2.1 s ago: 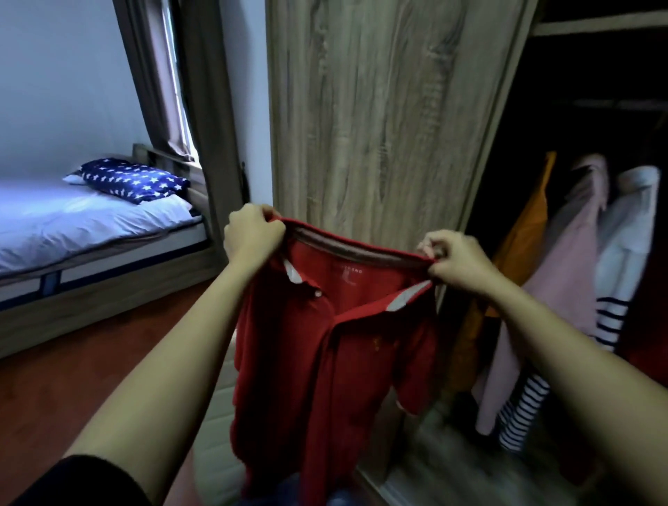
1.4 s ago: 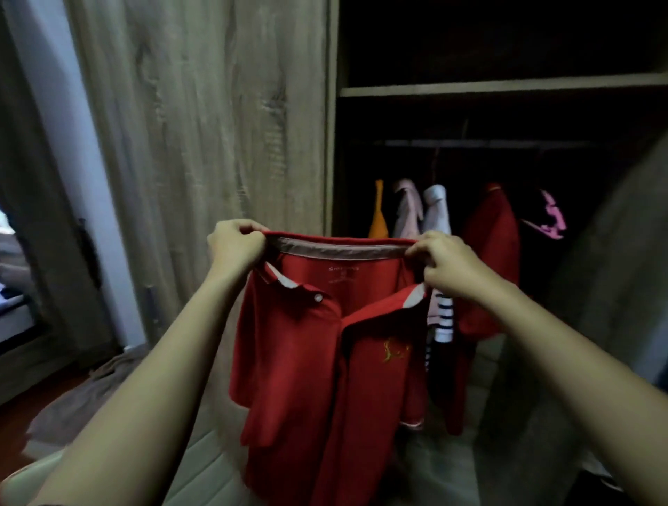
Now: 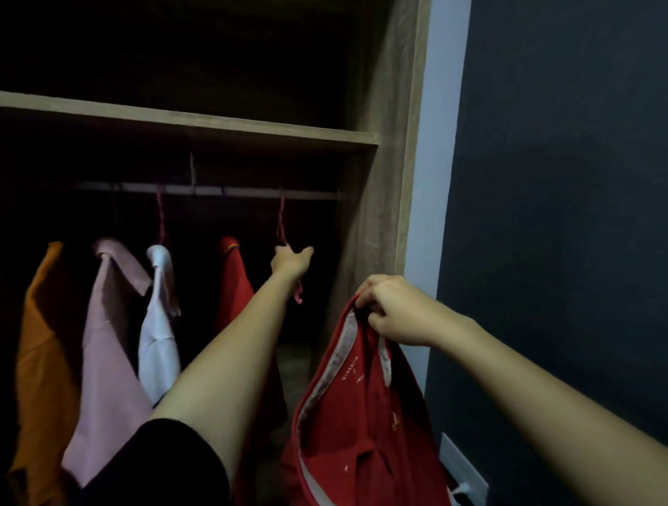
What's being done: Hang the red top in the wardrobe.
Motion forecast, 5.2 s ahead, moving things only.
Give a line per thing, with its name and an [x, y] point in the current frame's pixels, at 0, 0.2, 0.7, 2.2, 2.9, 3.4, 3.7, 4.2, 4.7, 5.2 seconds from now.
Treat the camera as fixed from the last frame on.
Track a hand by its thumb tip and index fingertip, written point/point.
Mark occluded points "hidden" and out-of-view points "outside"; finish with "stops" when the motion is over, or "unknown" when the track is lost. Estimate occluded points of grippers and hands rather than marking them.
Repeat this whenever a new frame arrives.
red polo shirt with white trim: [365, 438] [370, 426] [331, 493] outside outside outside outside outside outside outside
pink plastic hanger: [289, 256] [290, 242] [225, 300] outside outside outside outside outside outside [250, 374]
left hand: [306, 251]/[287, 256] [297, 247]/[295, 243] [175, 329]/[183, 336] outside outside outside outside outside outside outside/[151, 498]
right hand: [375, 310]/[356, 304] [380, 315]/[360, 308] [344, 346]/[337, 328] [12, 443]/[151, 414] outside [121, 500]/[193, 493] outside/[232, 439] [221, 481]/[212, 470] outside/[171, 472] [219, 379]/[231, 395]

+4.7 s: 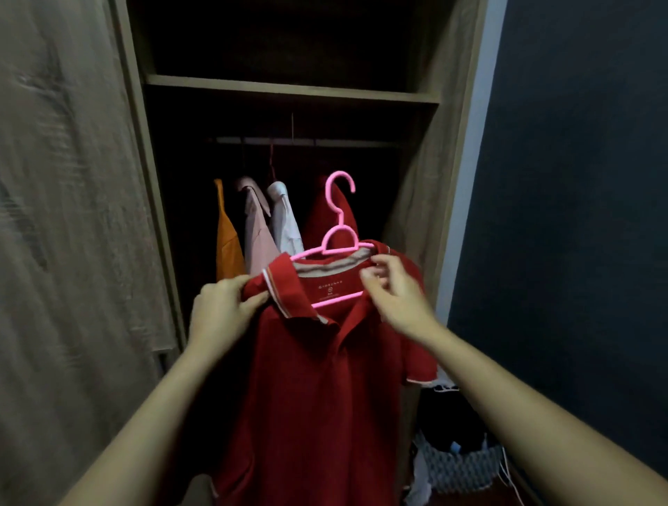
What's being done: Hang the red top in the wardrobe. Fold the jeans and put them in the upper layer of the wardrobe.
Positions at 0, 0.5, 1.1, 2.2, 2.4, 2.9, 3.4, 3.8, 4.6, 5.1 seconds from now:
red polo shirt with white trim: [324, 386] [378, 339] [401, 272] [367, 240] [381, 214] stops
pink plastic hanger: [339, 255] [389, 229] [392, 187] [361, 161] [363, 158] hidden hidden hidden hidden hidden
left hand: [271, 293]/[260, 286] [371, 260]/[365, 265] [354, 210]/[346, 188] [342, 209]/[326, 186] [311, 243]/[299, 227] outside outside outside outside outside
right hand: [364, 271]/[362, 265] [363, 240]/[370, 248] [380, 198]/[380, 194] [353, 178]/[357, 169] [342, 214]/[337, 199] outside/[191, 486] outside outside outside outside

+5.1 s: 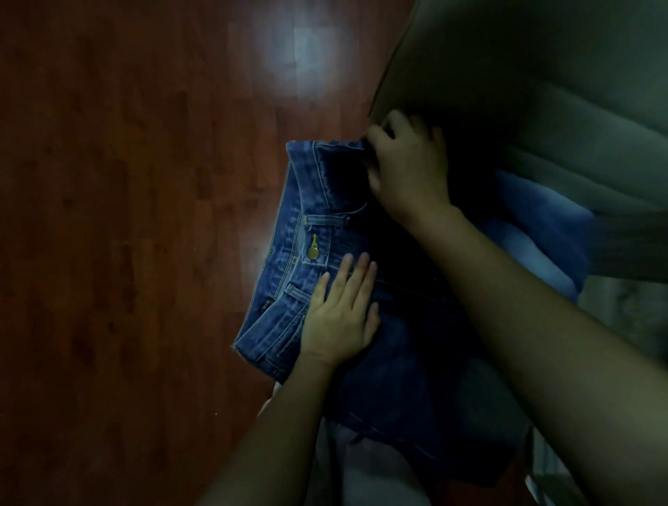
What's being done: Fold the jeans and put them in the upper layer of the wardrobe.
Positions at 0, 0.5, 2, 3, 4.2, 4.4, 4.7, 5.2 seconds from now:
blue jeans: [402, 303] [406, 308] outside hidden hidden hidden hidden hidden
left hand: [374, 300]/[366, 260] [358, 289]/[348, 256] unknown
right hand: [376, 157]/[375, 131] [368, 183]/[356, 155] unknown

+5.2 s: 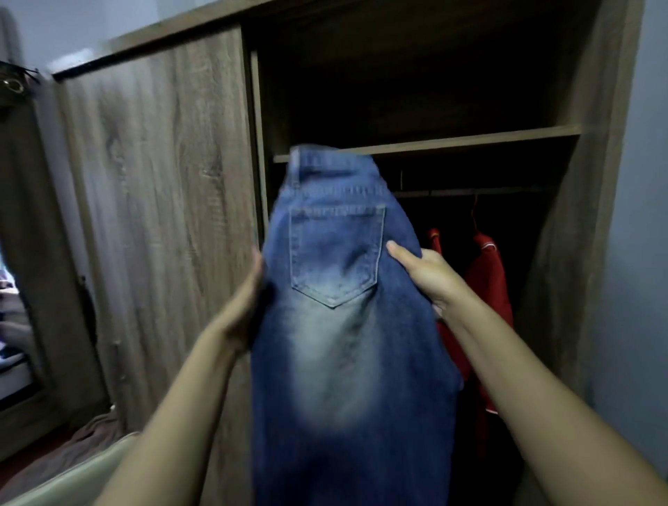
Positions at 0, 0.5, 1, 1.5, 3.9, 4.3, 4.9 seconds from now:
blue jeans: [350, 349] [354, 392] [341, 375] [336, 361] [281, 387] [260, 388] [275, 362]
left hand: [271, 245]/[305, 265] [302, 306]/[304, 309] [264, 243]/[269, 244] [276, 244]/[259, 213] unknown
right hand: [386, 242]/[376, 250] [409, 302]/[400, 304] [395, 295]/[405, 246] [416, 307]/[401, 280] [357, 233]/[360, 262] [356, 284]/[366, 297] [352, 262]/[355, 274]

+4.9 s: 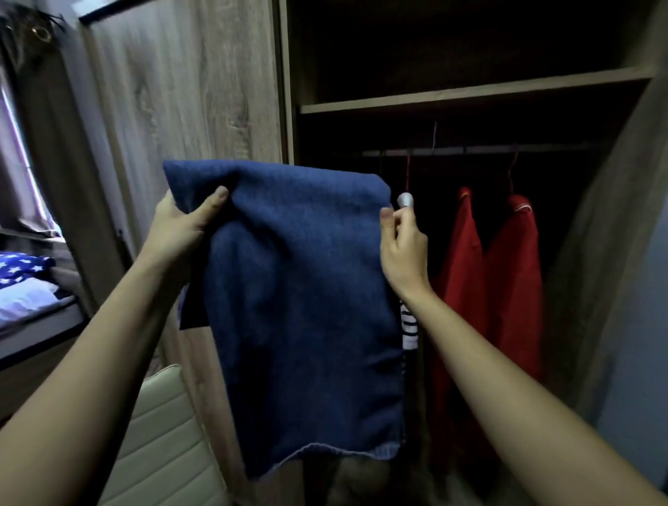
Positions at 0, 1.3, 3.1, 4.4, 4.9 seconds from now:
blue jeans: [303, 308] [303, 334] [307, 306] [297, 300] [328, 222]
left hand: [222, 186]/[219, 182] [217, 212]/[227, 217] [238, 251]/[226, 210] [248, 287]/[243, 286] [279, 201]/[260, 177]
right hand: [380, 216]/[382, 228] [360, 203]/[357, 203] [388, 201]/[393, 222] [353, 282]/[361, 258] [423, 194]/[422, 176]

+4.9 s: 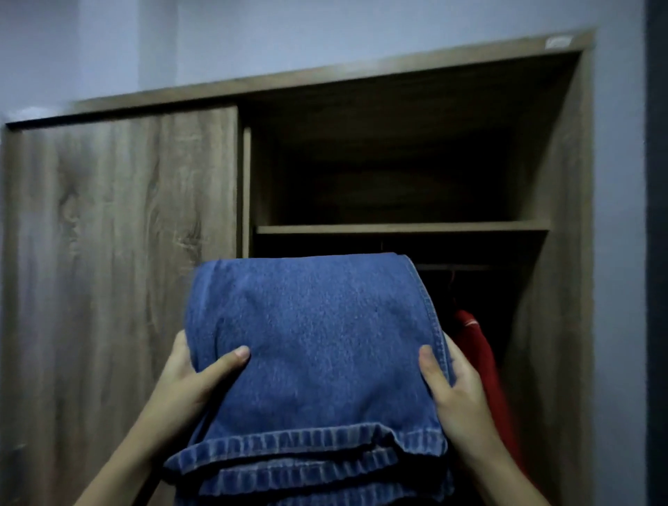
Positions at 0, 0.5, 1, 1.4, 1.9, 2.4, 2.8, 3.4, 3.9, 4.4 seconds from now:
blue jeans: [313, 376] [394, 219] [410, 223] [413, 222] [410, 218] [433, 184] [459, 196] [461, 209] [457, 210] [449, 206]
left hand: [253, 350]/[226, 316] [345, 213]/[336, 184] [372, 200]/[353, 205] [404, 218]/[391, 188] [365, 232]/[378, 205] [385, 187]/[406, 159] [413, 208]/[451, 184] [426, 213]/[443, 200] [416, 219]/[409, 193] [396, 210]/[382, 179]
right hand: [420, 345]/[409, 319] [481, 191]/[475, 178] [462, 191]/[473, 202] [428, 221]/[429, 183] [454, 238]/[429, 199] [477, 193]/[461, 163] [501, 191]/[476, 166] [523, 208]/[479, 189] [525, 241]/[505, 197] [472, 234]/[473, 183]

